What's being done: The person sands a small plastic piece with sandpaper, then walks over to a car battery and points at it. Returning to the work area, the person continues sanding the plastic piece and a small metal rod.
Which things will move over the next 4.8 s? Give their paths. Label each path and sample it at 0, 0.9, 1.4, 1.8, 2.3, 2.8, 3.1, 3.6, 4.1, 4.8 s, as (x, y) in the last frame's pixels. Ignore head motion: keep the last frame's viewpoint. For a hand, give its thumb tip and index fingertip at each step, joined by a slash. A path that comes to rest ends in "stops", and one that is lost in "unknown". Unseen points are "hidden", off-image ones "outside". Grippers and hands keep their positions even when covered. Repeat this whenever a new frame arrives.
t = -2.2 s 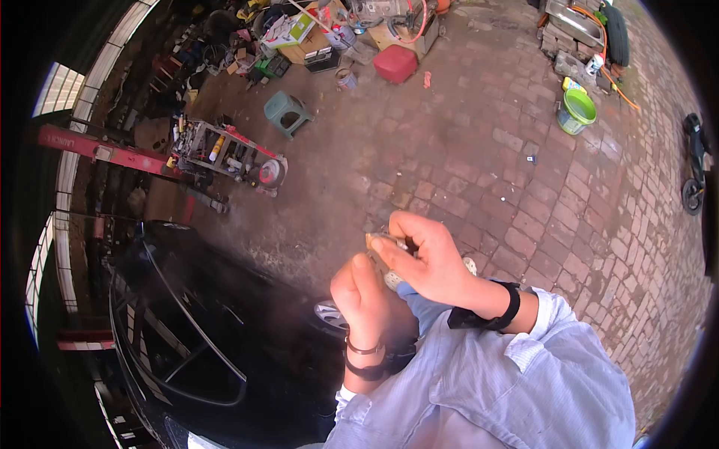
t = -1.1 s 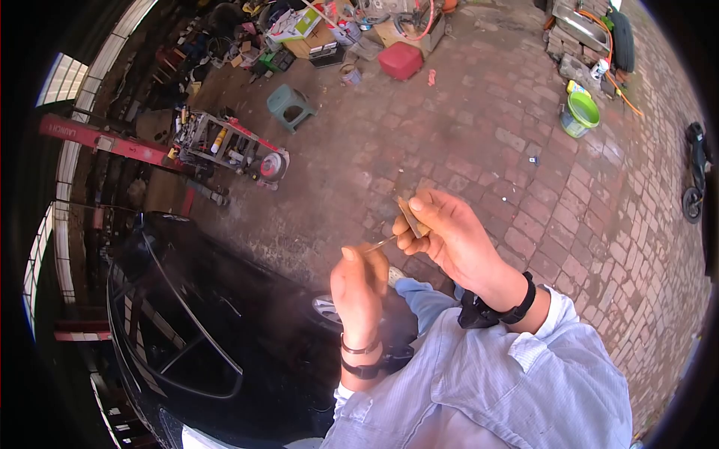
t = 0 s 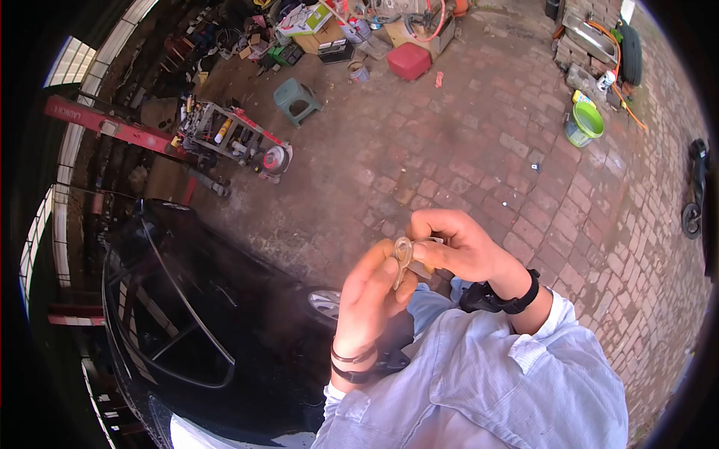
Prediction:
folded brown sandpaper: (425, 257) (424, 225) (424, 210) (425, 218) (428, 216) (389, 230) (434, 210) hidden hidden (412, 227)
small shiny ring-ended piece: (402, 258) (400, 236) (393, 229) (394, 237) (388, 235) (382, 228) (386, 238) hidden hidden hidden
left hand: (391, 258)/(410, 259) (393, 233)/(415, 237) (377, 225)/(401, 239) (376, 220)/(404, 239) (366, 225)/(367, 254) (372, 218)/(367, 245) (355, 231)/(369, 256) (392, 217)/(392, 244) (410, 217)/(410, 228) (376, 211)/(379, 231)
right hand: (413, 251)/(431, 254) (403, 231)/(415, 230) (412, 207)/(420, 206) (414, 215)/(422, 211) (419, 218)/(430, 210) (403, 239)/(407, 232) (413, 217)/(431, 208) (436, 235)/(446, 224) (424, 235)/(429, 222) (409, 233)/(419, 215)

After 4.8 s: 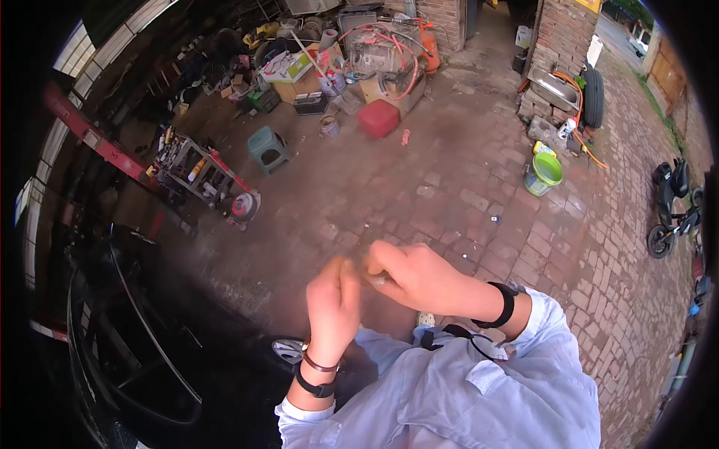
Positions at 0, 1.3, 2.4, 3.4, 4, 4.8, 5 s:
folded brown sandpaper: (376, 277) (383, 247) (392, 255) (372, 261) (375, 258) (392, 245) (393, 248)
small shiny ring-ended piece: hidden (372, 270) (365, 264) (357, 261) (362, 255) (369, 248) (378, 246)
left hand: (347, 265)/(349, 281) (362, 277)/(356, 277) (344, 257)/(360, 274) (343, 259)/(347, 288) (350, 249)/(354, 280) (369, 262)/(379, 265) (376, 265)/(379, 267)
right hand: (374, 282)/(382, 268) (376, 236)/(383, 244) (380, 258)/(390, 253) (373, 245)/(376, 254) (374, 245)/(381, 255) (390, 232)/(396, 239) (383, 245)/(395, 246)

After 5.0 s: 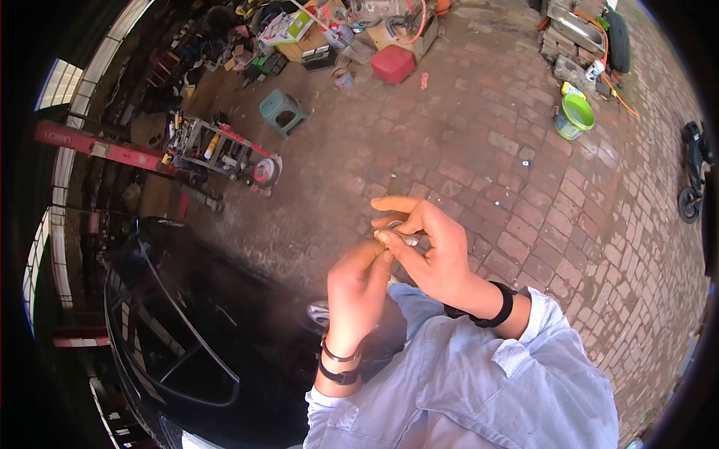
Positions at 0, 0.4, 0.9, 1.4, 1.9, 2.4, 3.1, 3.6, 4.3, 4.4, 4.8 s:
folded brown sandpaper: (402, 237) (438, 205) (341, 117) (228, 101) (236, 69) (238, 35) (223, 43) (195, 73) (204, 76) (201, 83) (202, 76)
small shiny ring-ended piece: (388, 229) (404, 216) (334, 146) (226, 100) (230, 78) (234, 41) (223, 51) (204, 88) (198, 90) stops
left hand: (385, 253)/(391, 255) (382, 225)/(386, 212) (323, 151)/(333, 173) (220, 107)/(223, 115) (225, 81)/(226, 91) (228, 45)/(232, 50) (217, 54)/(223, 58) (204, 91)/(199, 93) (196, 97)/(199, 95) stops
right hand: (390, 234)/(405, 234) (439, 189)/(450, 195) (329, 119)/(345, 119) (220, 102)/(228, 98) (231, 68)/(236, 68) (236, 32)/(241, 31) (220, 39)/(226, 41) (192, 68)/(196, 71) (200, 80)/(205, 75) (198, 90)/(202, 81) (200, 82)/(203, 75)

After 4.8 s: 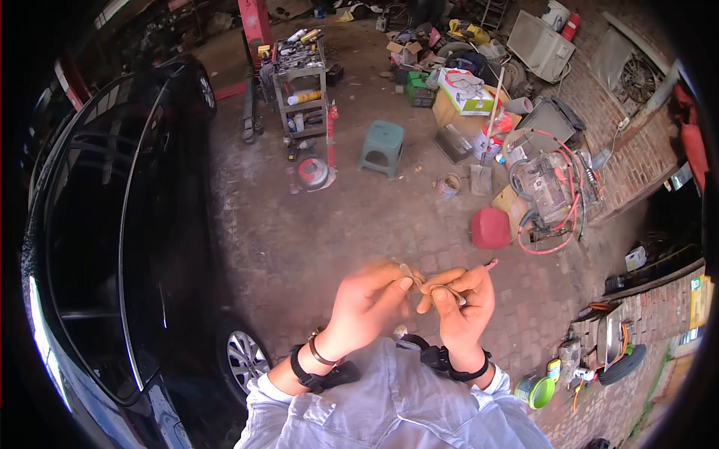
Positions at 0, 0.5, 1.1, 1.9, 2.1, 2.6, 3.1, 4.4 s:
folded brown sandpaper: (449, 294) (444, 290) (437, 285) (452, 272) (450, 278) (439, 258) (384, 267) (449, 131)
small shiny ring-ended piece: (411, 276) hidden hidden (411, 288) (412, 288) (401, 270) (375, 259) hidden
left hand: (405, 282)/(416, 285) (393, 297)/(412, 277) (405, 307)/(413, 276) (407, 303)/(415, 294) (405, 304)/(415, 294) (395, 281)/(406, 271) (371, 261)/(377, 256) (414, 110)/(415, 112)
right hand: (434, 292)/(451, 290) (438, 286)/(446, 290) (445, 270)/(447, 275) (460, 263)/(459, 269) (448, 272)/(451, 275) (439, 249)/(439, 256) (382, 260)/(378, 261) (448, 127)/(449, 129)

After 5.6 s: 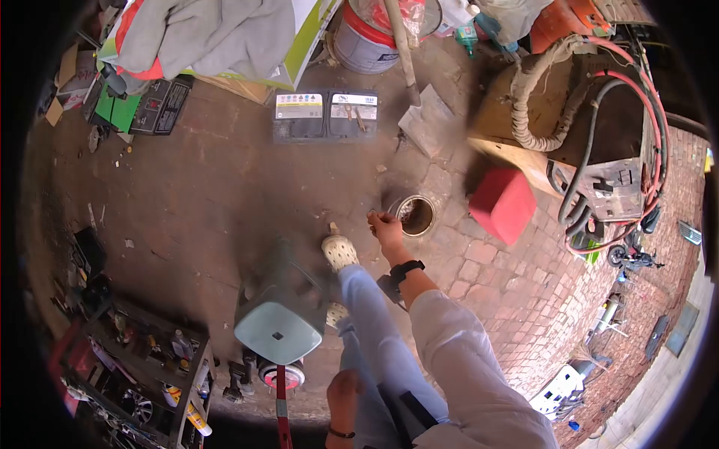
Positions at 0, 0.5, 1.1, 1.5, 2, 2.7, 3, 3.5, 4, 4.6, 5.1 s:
folded brown sandpaper: hidden hidden hidden hidden (379, 400) outside outside outside outside outside outside
small thin metal rod: (361, 120) (360, 115) (359, 109) (362, 146) (349, 382) outside outside outside outside outside outside
left hand: (352, 376)/(358, 372) (350, 330)/(359, 332) (347, 336)/(356, 335) (340, 335)/(346, 331) (337, 384)/(354, 364) outside outside outside outside outside outside
right hand: (369, 214)/(370, 217) (345, 115)/(352, 113) (359, 115)/(366, 113) (367, 138)/(363, 147) (359, 398)/(365, 390) outside outside outside outside outside outside

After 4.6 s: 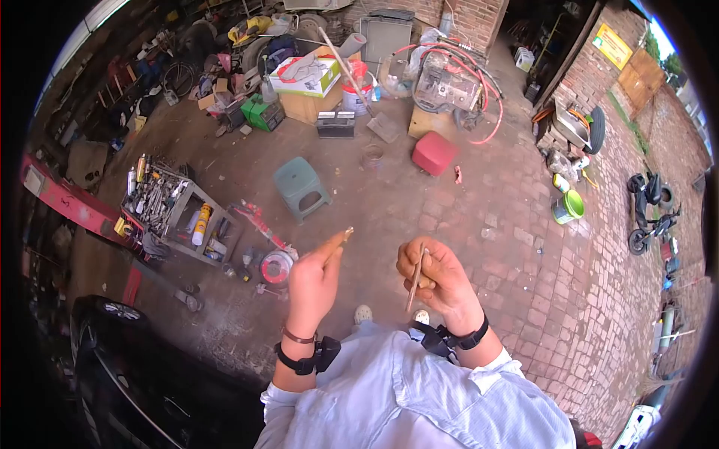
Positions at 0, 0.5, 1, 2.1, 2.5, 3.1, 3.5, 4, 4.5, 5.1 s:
folded brown sandpaper: (424, 273) (551, 261) (549, 225) (521, 251) (518, 255) (508, 265) (500, 264) (499, 256) (497, 243) (526, 214)
small thin metal rod: (415, 281) (530, 257) (530, 260) (495, 260) (492, 266) (487, 274) hidden hidden hidden (481, 240)
left hand: (335, 249)/(339, 244) (526, 268)/(521, 280) (526, 267)/(515, 279) (487, 265)/(484, 261) (486, 268)/(483, 264) (479, 286)/(480, 279) (480, 282)/(479, 276) (470, 276)/(471, 265) (466, 259)/(467, 260) (463, 252)/(466, 256)
right hand: (429, 259)/(408, 269) (544, 260)/(537, 252) (553, 214)/(556, 224) (521, 243)/(531, 255) (524, 244)/(519, 252) (503, 261)/(499, 254) (484, 267)/(495, 252) (486, 253)/(503, 239) (484, 234)/(509, 221) (531, 213)/(523, 203)

